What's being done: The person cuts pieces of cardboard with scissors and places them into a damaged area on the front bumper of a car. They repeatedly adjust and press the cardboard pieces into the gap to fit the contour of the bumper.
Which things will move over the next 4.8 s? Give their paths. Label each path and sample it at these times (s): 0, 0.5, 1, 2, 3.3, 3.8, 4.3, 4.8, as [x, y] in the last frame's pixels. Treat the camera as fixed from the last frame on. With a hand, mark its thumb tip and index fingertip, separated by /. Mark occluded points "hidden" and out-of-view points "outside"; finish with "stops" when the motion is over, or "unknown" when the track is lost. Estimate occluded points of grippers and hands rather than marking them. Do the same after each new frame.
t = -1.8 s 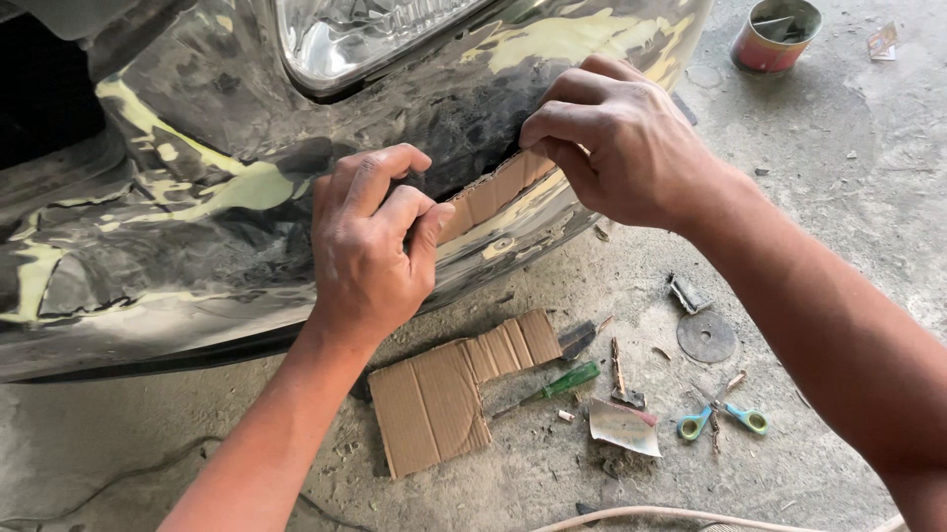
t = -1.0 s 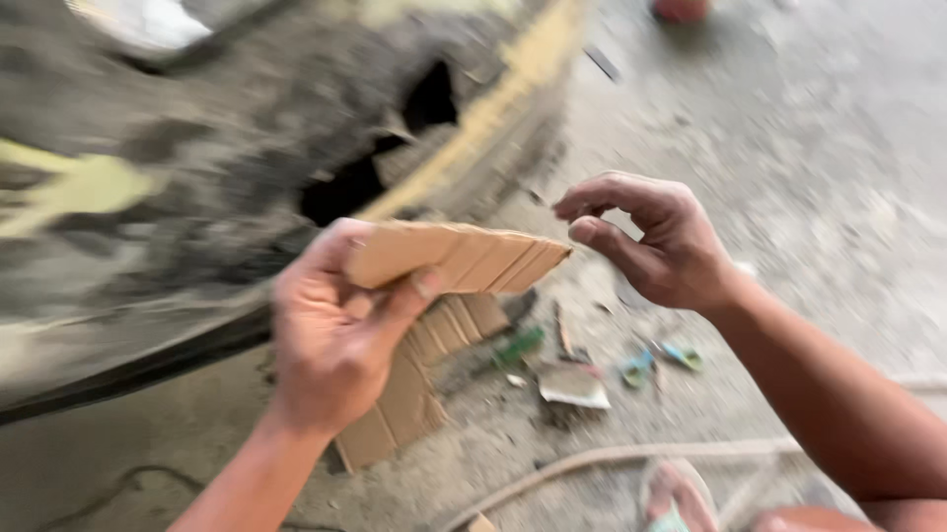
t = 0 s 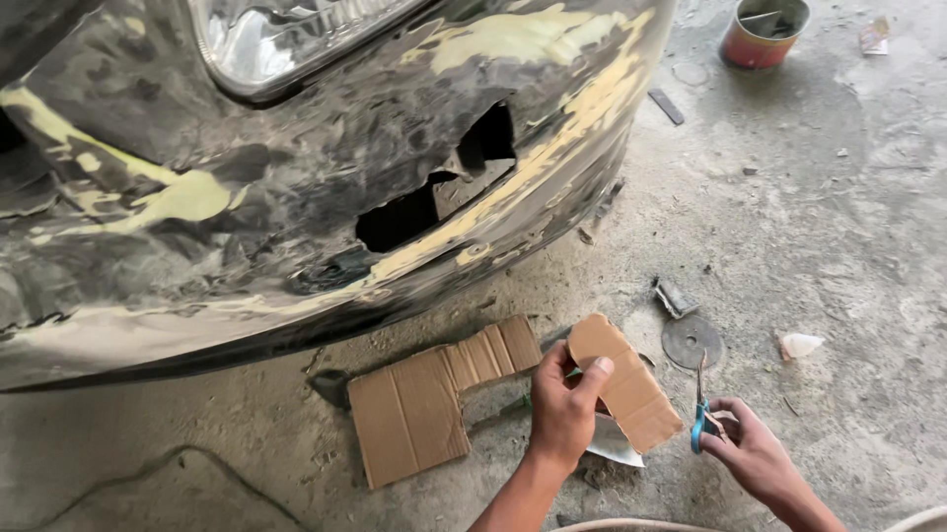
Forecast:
small cardboard strip: [626, 383] [580, 363] [588, 362] [597, 373] [623, 378] [622, 381] [635, 402] [645, 413]
blue-handled scissors: [701, 411] [681, 452] [648, 452] [649, 458] [668, 439] [663, 437] [677, 457] [699, 501]
left hand: [605, 372]/[605, 363] [563, 346]/[569, 351] [567, 346]/[568, 357] [588, 353]/[582, 364] [633, 377]/[617, 357] [639, 373]/[625, 363] [644, 384]/[636, 378] [640, 393]/[628, 387]
right hand: [698, 445]/[707, 422] [669, 492]/[650, 441] [655, 495]/[617, 466] [647, 500]/[630, 481] [642, 479]/[620, 437] [653, 478]/[621, 441] [647, 483]/[622, 426] [656, 474]/[633, 442]

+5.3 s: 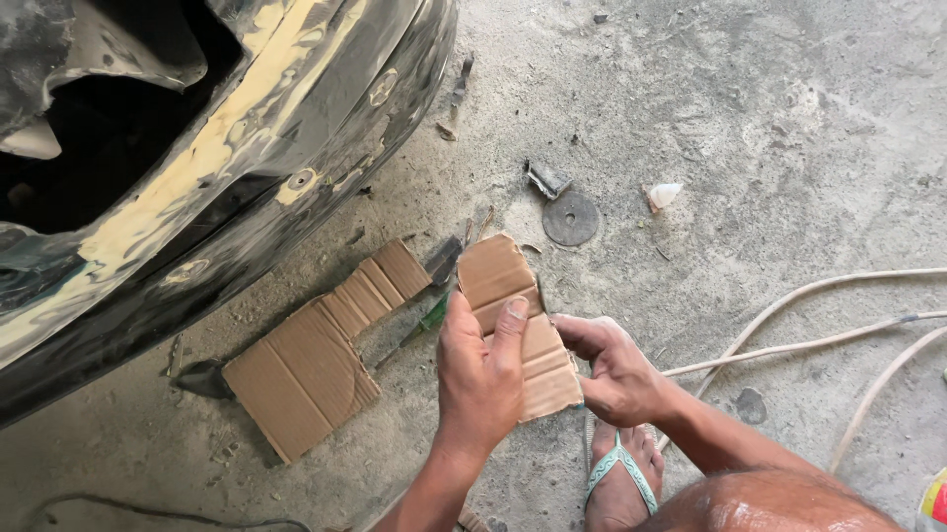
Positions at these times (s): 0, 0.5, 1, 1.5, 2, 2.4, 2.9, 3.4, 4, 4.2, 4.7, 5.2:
small cardboard strip: [519, 328] [526, 327] [554, 357] [557, 358] [522, 337] [452, 261] [346, 151] stops
blue-handled scissors: [588, 337] [603, 289] [615, 251] [600, 271] [583, 278] stops
left hand: [520, 310]/[504, 308] [528, 311]/[514, 307] [551, 336]/[541, 327] [558, 347]/[551, 345] [494, 327]/[497, 330] [437, 268]/[430, 263] [326, 194]/[323, 211] [321, 191]/[312, 217] [322, 193]/[313, 215] [322, 192]/[313, 216] [327, 199]/[315, 215] [315, 192]/[314, 211]
right hand: [538, 384]/[520, 368] [544, 373]/[518, 340] [593, 283]/[586, 271] [608, 303]/[609, 278] [570, 342]/[566, 355] [486, 269]/[481, 246] [382, 122]/[378, 113] [380, 120]/[391, 120] [388, 118]/[401, 123] [388, 117]/[395, 119] [361, 184]/[382, 123] [331, 174]/[389, 113]

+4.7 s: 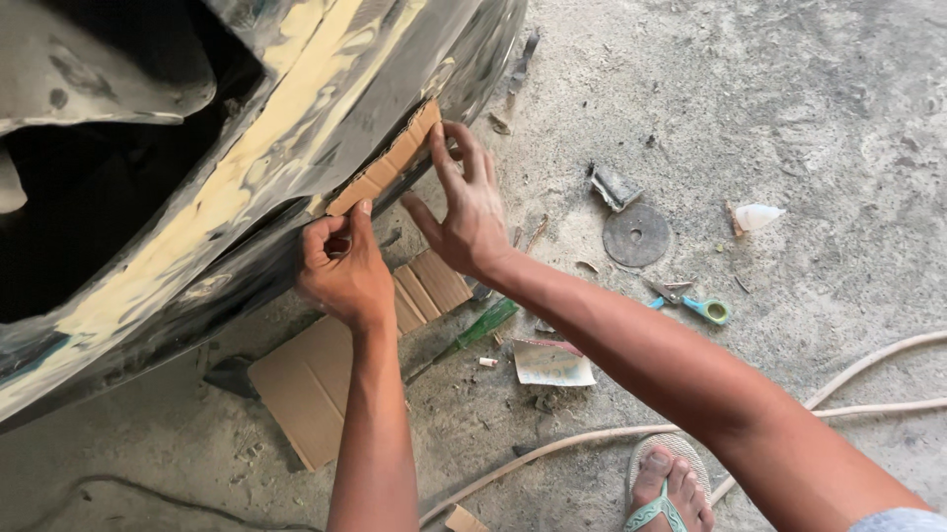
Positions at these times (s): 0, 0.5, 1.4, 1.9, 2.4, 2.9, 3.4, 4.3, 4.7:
small cardboard strip: [389, 164] [390, 162] [372, 303] outside outside outside [6, 245] outside outside
left hand: [366, 216]/[352, 235] [353, 212]/[351, 232] [280, 404]/[281, 370] outside outside outside outside outside outside
right hand: [407, 202]/[436, 133] [373, 190]/[443, 117] [482, 276]/[466, 218] [175, 89]/[97, 32] [174, 79]/[80, 53] [150, 99]/[110, 22] [180, 73]/[117, 24] [188, 168]/[76, 83] outside

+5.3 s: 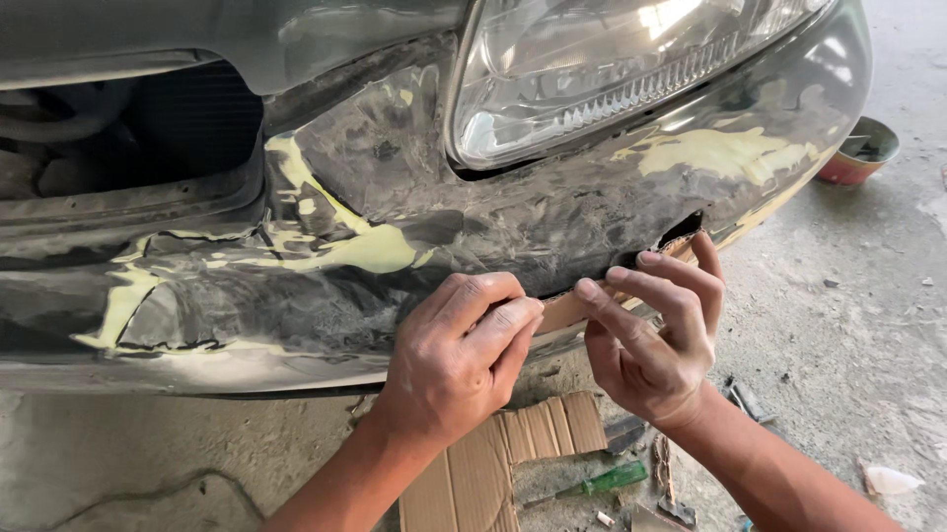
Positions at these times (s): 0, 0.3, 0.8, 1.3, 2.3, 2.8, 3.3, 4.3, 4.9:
small cardboard strip: [610, 296] [598, 295] [653, 442] [700, 520] [655, 516] outside outside outside outside
left hand: [535, 314]/[542, 315] [527, 326]/[531, 305] [638, 456]/[627, 434] [671, 494]/[658, 484] [652, 477]/[650, 471] outside [689, 517]/[671, 418] outside/[708, 520] outside
right hand: [605, 306]/[579, 297] [598, 309]/[579, 292] [760, 436]/[750, 416] outside outside outside outside outside outside

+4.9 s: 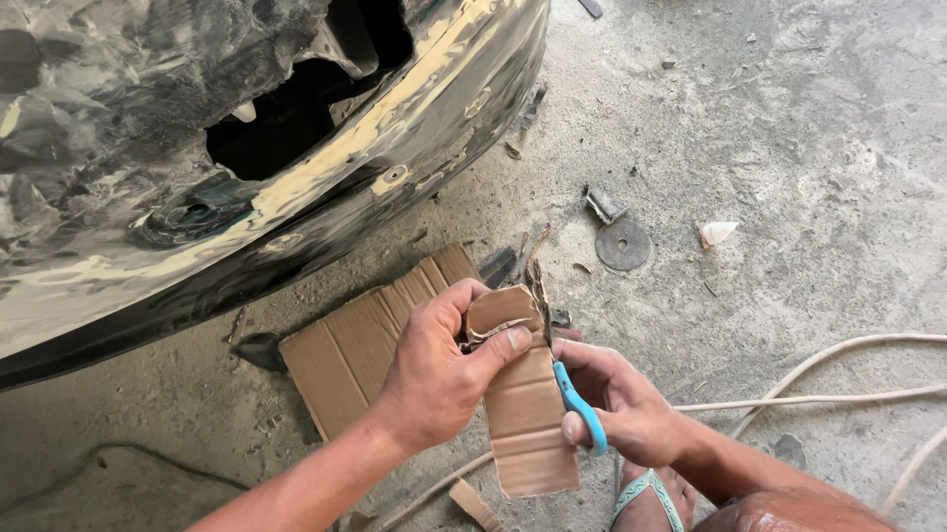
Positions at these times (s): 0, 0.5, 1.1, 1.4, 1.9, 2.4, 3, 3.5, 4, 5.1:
small cardboard strip: [522, 393] [523, 400] [514, 401] [516, 404] [521, 410] [508, 424] [496, 441] [483, 442] [515, 363] [298, 119]
blue-handled scissors: [561, 372] [560, 372] [585, 337] [560, 377] [552, 373] [555, 380] [555, 382] [565, 373] [574, 270] [526, 284]
left hand: [527, 339]/[516, 336] [532, 348]/[518, 344] [526, 353]/[522, 348] [520, 349]/[512, 363] [527, 352]/[516, 365] [533, 365]/[517, 379] [525, 377]/[501, 392] [515, 379]/[492, 395] [470, 316]/[470, 348] [207, 203]/[149, 166]
right hand: [568, 430]/[512, 381] [566, 428]/[519, 384] [589, 405]/[547, 360] [589, 447]/[506, 376] [556, 435]/[524, 385] [581, 445]/[526, 401] [566, 454]/[553, 426] [563, 422]/[541, 384] [585, 332]/[607, 275] [325, 87]/[315, 71]

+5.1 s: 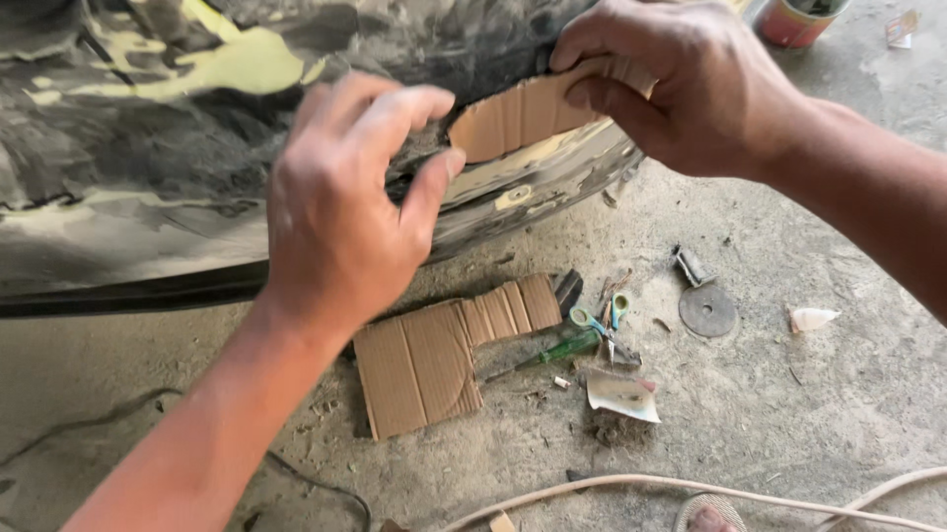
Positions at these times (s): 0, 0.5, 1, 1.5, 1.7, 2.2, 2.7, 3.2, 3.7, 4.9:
small cardboard strip: [536, 111] [533, 108] [548, 103] [548, 108] [552, 108] [561, 96] [528, 92] [476, 114] [460, 114] [504, 111]
left hand: [459, 162]/[445, 118] [474, 108]/[464, 124] [466, 112]/[461, 123] [458, 115]/[451, 128] [457, 120]/[445, 124] [483, 113]/[471, 124] [474, 99]/[460, 129] [458, 112]/[455, 111] [437, 105]/[433, 73] [463, 116]/[444, 114]
right hand: [572, 88]/[571, 73] [571, 85]/[568, 81] [622, 52]/[625, 33] [624, 52]/[623, 58] [630, 45]/[626, 56] [618, 31]/[623, 47] [555, 70]/[556, 66] [488, 107]/[479, 100] [476, 103]/[475, 104] [533, 78]/[512, 93]

